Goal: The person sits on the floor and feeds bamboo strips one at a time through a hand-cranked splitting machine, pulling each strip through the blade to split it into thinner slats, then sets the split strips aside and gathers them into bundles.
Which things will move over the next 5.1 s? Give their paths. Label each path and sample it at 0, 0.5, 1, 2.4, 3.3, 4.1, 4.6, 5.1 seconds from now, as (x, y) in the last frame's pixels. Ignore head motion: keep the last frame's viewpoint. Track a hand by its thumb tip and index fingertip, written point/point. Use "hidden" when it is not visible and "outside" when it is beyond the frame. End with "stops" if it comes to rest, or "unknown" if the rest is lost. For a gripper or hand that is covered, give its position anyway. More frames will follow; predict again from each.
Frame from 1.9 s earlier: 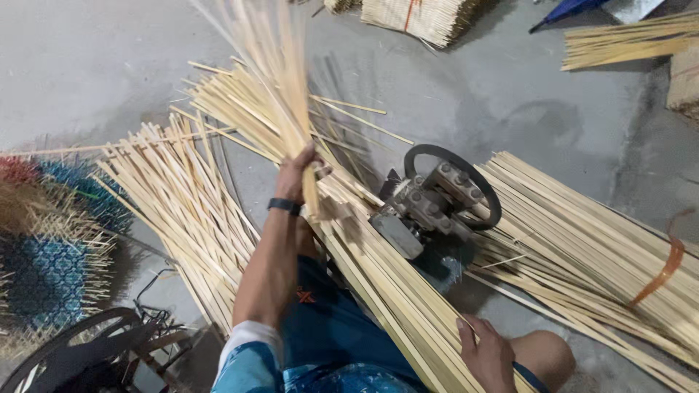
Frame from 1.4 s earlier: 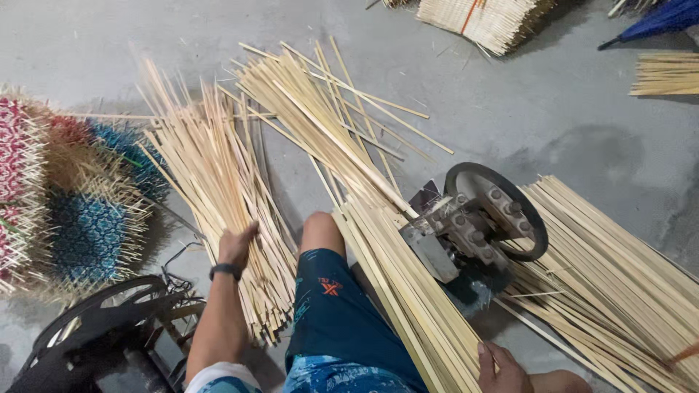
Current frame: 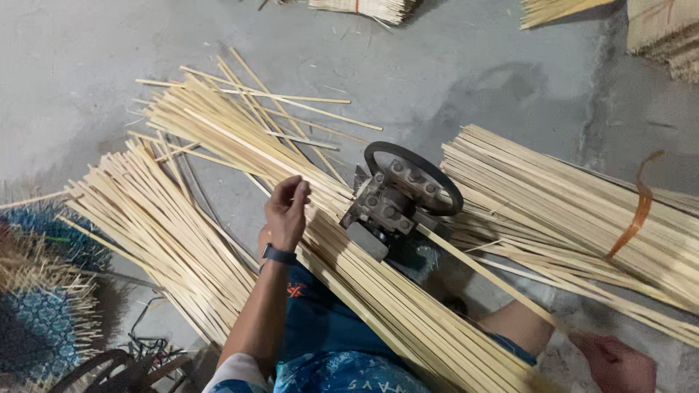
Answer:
bamboo strip: (535, 308) (484, 284) (298, 139) (310, 99) hidden hidden hidden hidden
bamboo strip: hidden hidden hidden (414, 228) (212, 92) hidden hidden hidden
bamboo strip: hidden hidden hidden hidden (531, 320) (290, 137) (203, 89) hidden
bamboo strip: hidden hidden hidden hidden hidden hidden (549, 350) (504, 287)
handful of thin bamboo slats: hidden hidden hidden hidden (233, 91) (308, 102) (242, 98) (292, 105)
left hand: (303, 186)/(300, 178) (337, 168)/(340, 167) (336, 162)/(340, 162) (331, 160)/(336, 168) (273, 146)/(289, 148) (329, 153)/(331, 163) (265, 143)/(283, 139) (321, 158)/(324, 166)
right hand: (574, 339)/(578, 330) (462, 300)/(464, 293) (437, 317)/(439, 311) (435, 304)/(435, 300) (509, 307)/(511, 299) (452, 325)/(459, 322) (565, 365)/(567, 355) (479, 322)/(481, 305)

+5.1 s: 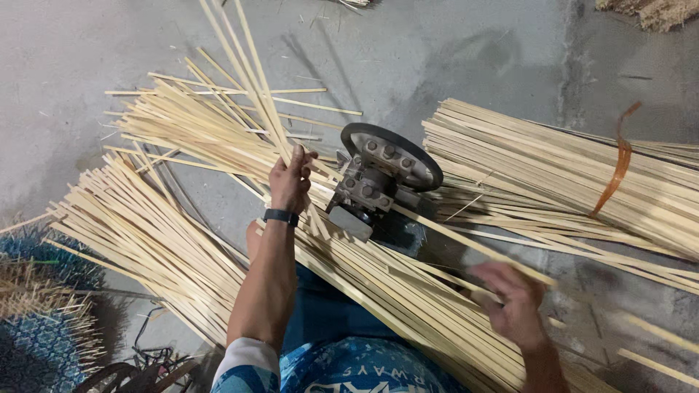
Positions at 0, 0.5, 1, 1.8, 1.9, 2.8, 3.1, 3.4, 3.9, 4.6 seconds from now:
bamboo strip: (491, 253) (267, 126) (170, 85) hidden hidden hidden hidden hidden hidden hidden
bamboo strip: (524, 308) (541, 315) (540, 287) (351, 177) (302, 148) hidden hidden hidden hidden hidden
bamboo strip: hidden hidden hidden (533, 320) (532, 319) (493, 259) (368, 189) (246, 112) hidden hidden
handful of thin bamboo slats: (260, 96) (269, 90) (242, 85) (270, 88) (271, 87) (242, 95) (263, 90) (271, 93) (265, 99) (242, 103)
left hand: (297, 147)/(301, 155) (300, 144)/(309, 148) (276, 139)/(286, 144) (302, 142)/(308, 155) (301, 140)/(308, 153) (281, 142)/(288, 148) (303, 141)/(303, 148) (303, 139)/(304, 147) (293, 139)/(296, 150) (268, 137)/(282, 140)
right hand: (471, 290)/(471, 273) (512, 283)/(508, 271) (482, 262)/(486, 257) (449, 283)/(449, 280) (465, 290)/(465, 287) (468, 272)/(472, 264) (435, 284)/(435, 280) (495, 288)/(493, 285) (402, 302)/(421, 282) (526, 298)/(529, 294)

